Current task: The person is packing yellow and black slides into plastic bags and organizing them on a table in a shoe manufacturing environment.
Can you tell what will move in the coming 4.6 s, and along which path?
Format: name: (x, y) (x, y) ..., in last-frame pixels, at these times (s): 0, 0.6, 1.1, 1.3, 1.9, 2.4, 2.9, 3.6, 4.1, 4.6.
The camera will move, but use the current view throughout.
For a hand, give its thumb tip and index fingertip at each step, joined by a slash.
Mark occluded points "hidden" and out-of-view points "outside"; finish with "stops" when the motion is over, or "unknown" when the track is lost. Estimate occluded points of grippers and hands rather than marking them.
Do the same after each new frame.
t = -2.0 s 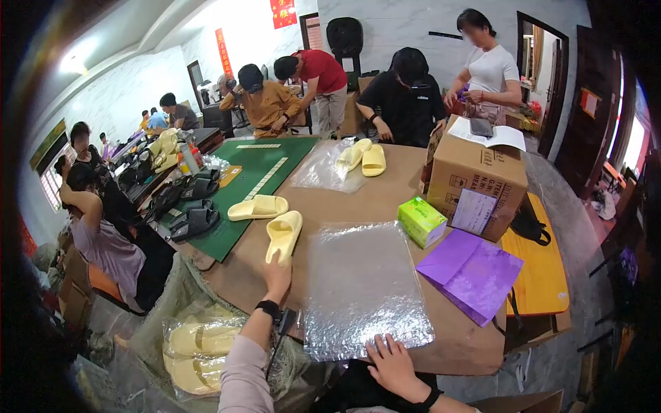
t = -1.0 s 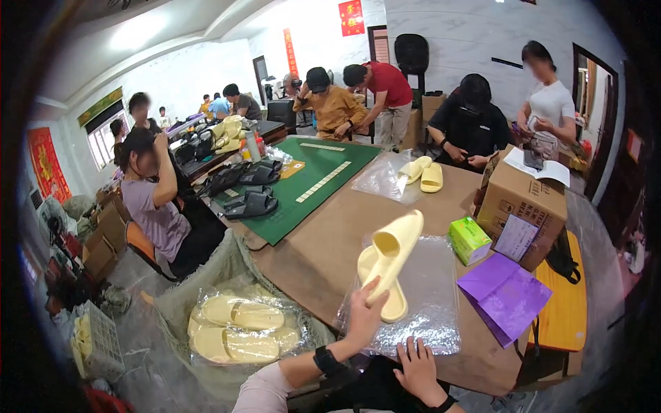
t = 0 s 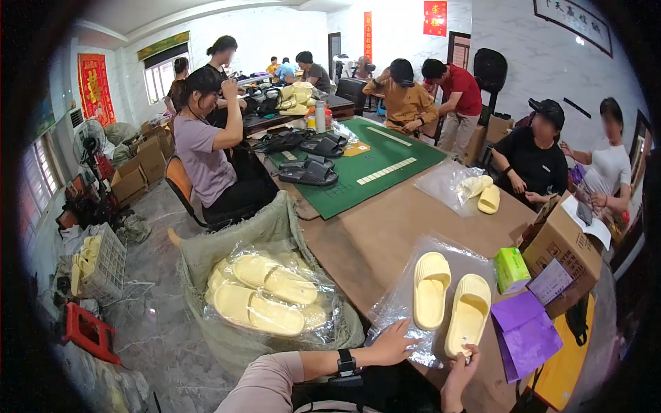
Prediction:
yellow slide sandal: (431, 290) (430, 293) (433, 298) (436, 302) (443, 305) (442, 319) (439, 322) (446, 329) (447, 328) (455, 327)
yellow slide sandal: (468, 314) (465, 315) (460, 322) (465, 325) (467, 328) (471, 335) (470, 337) (478, 341) stops
left hand: (410, 351)/(420, 339) (420, 334)/(427, 320) (410, 328)/(401, 328) (410, 328)/(399, 329) (408, 337)/(406, 330) (401, 370)/(419, 352) (400, 369)/(414, 353) (410, 341)/(415, 333) (407, 354)/(414, 346) outside/(442, 396)
right hand: (460, 354)/(466, 346) (466, 352)/(474, 339) (454, 361)/(460, 349) (450, 361)/(458, 349) (428, 346)/(439, 330) (431, 342)/(445, 328) (435, 340)/(451, 327) (448, 349)/(459, 339) (449, 344)/(460, 334) (452, 337)/(455, 329)

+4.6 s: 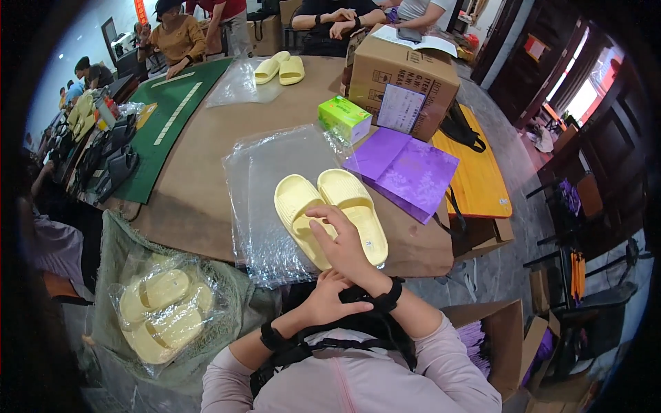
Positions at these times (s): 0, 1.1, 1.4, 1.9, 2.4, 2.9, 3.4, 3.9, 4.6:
yellow slide sandal: (303, 217) (303, 217) (303, 217) (303, 217) (306, 219) (303, 218) (297, 226) (300, 233) (299, 241)
yellow slide sandal: (353, 214) (353, 214) (353, 214) (353, 214) (353, 214) (351, 208) (346, 217) (347, 225) (346, 226)
left hand: (366, 309)/(365, 280) (362, 319)/(368, 283) (364, 321)/(368, 284) (368, 316)/(371, 282) (297, 268)/(286, 250) (305, 273)/(293, 253) (304, 276)/(292, 255) (302, 276)/(291, 255) (306, 284)/(293, 255)
right hand: (313, 225)/(310, 214) (290, 256)/(281, 249) (294, 255)/(287, 249) (300, 255)/(297, 242) (316, 238)/(316, 223) (316, 231)/(322, 208) (310, 246)/(318, 220) (310, 250)/(317, 224) (314, 260)/(320, 233)

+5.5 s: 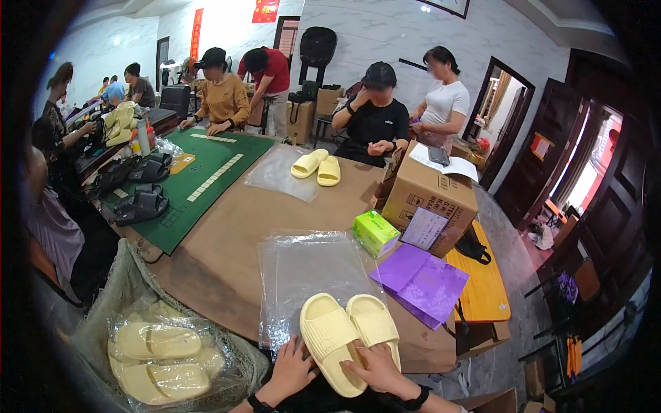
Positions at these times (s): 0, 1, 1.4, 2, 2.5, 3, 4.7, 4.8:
yellow slide sandal: (332, 342) (327, 392) (321, 400) (318, 398) (337, 371) (335, 350) (306, 326) (306, 326)
yellow slide sandal: (375, 330) (357, 361) (348, 364) (346, 363) (375, 348) (380, 336) (344, 311) (344, 312)
clear plastic bag: (320, 291) (320, 291) (320, 291) (320, 291) (327, 293) (328, 309) (323, 315) (323, 315)
left hand: (318, 370)/(317, 349) (314, 363)/(313, 352) (306, 336)/(299, 333) (317, 348)/(312, 336) (290, 329)/(292, 317) (336, 367)/(354, 353) (329, 378)/(336, 358) (329, 379)/(335, 358)
right hand: (346, 365)/(353, 344) (350, 406)/(340, 383) (342, 409)/(329, 384) (336, 405)/(326, 382) (351, 385)/(348, 364) (347, 364)/(351, 344) stops

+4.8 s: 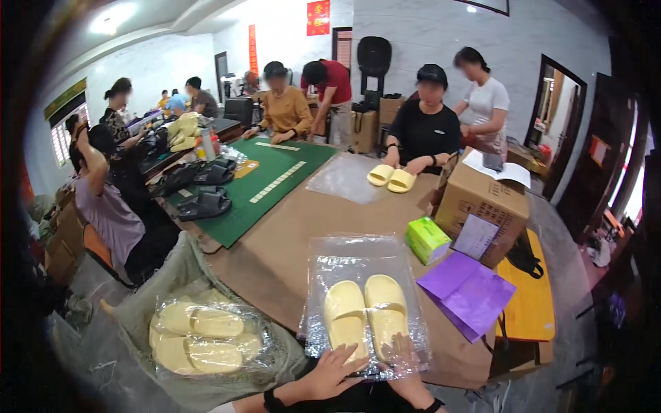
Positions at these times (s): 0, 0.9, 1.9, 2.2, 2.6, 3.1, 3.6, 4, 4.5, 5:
yellow slide sandal: (387, 315) (390, 328) (390, 328) (390, 328) (390, 328) (390, 317) (393, 314) (396, 315) (395, 317) (387, 317)
clear plastic bag: (366, 315) (373, 328) (373, 328) (373, 328) (373, 328) (372, 313) (376, 313) (380, 310) (380, 315) (372, 312)
left hand: (357, 378)/(368, 358) outside unknown
right hand: (383, 367)/(385, 349) outside/(391, 409) unknown

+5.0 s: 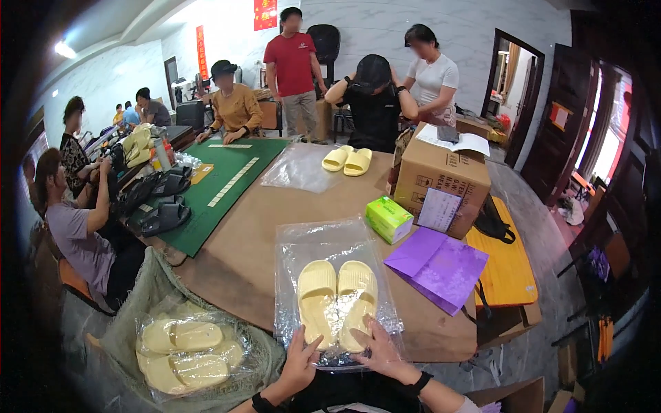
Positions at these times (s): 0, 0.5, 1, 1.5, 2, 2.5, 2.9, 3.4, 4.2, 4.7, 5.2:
yellow slide sandal: (318, 303) (323, 307) (323, 303) (325, 300) (325, 300) (322, 314) (327, 311) (335, 304) (296, 316) (262, 351) (209, 386)
yellow slide sandal: (357, 304) (358, 293) (359, 290) (362, 288) (354, 294) (349, 305) (353, 300) (333, 288) (308, 299) (276, 330) (219, 363)
clear plastic bag: (337, 301) (336, 303) (337, 306) (332, 307) (327, 308) (319, 321) (326, 318) (329, 313) (299, 317) (268, 344) (214, 374)
green woven sack: (188, 339) (188, 339) (188, 339) (188, 339) (188, 339) (188, 339) (188, 339) (188, 339) (188, 339) (184, 354) (181, 349)
left hand: (320, 357)/(325, 339) (327, 362)/(335, 347) (342, 375)/(352, 359) (340, 360)/(348, 346) (336, 351)/(343, 339) (324, 357)/(340, 341) (318, 366)/(326, 345) (270, 388)/(251, 365) (281, 406)/(271, 382) (275, 409)/(275, 401) (280, 401)/(282, 392)
right hand: (353, 355)/(353, 331) (359, 345)/(362, 327) (345, 353)/(345, 326) (357, 351)/(359, 326) (354, 369)/(371, 337) (372, 349)/(366, 324) (380, 340)/(371, 323) (385, 326)/(388, 310) (374, 339)/(376, 317) (338, 359)/(339, 331) (278, 388)/(272, 372)

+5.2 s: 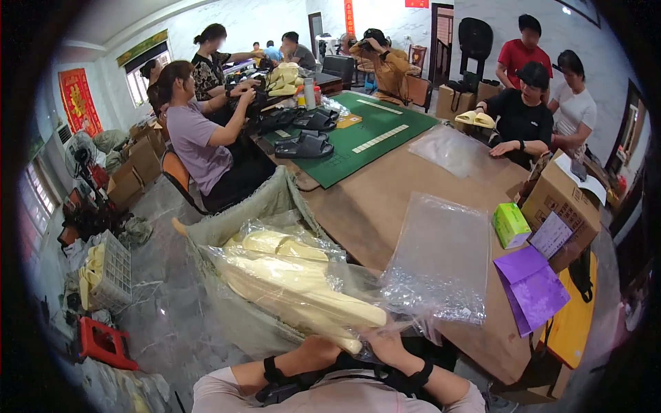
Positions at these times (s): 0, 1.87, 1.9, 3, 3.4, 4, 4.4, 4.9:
yellow slide sandal: (289, 305) (268, 297) (268, 299) (275, 313) (265, 314) (265, 314) hidden hidden
yellow slide sandal: (319, 286) (305, 280) (305, 281) (317, 294) (311, 302) stops
clear plastic bag: (308, 294) (291, 287) (291, 289) (298, 299) stops
left hand: (343, 346)/(350, 338) (334, 344)/(347, 332) (333, 345)/(345, 333) (340, 345)/(340, 327) (329, 354)/(316, 344) (300, 333)/(299, 321) (282, 320)/(278, 318) (293, 311)/(275, 308)
right hand: (358, 331)/(360, 314) (345, 331)/(343, 322) (347, 332)/(346, 323) (340, 350)/(340, 344) (345, 348)/(346, 339) (346, 335)/(352, 327) (348, 334)/(348, 320) (388, 319)/(390, 308)

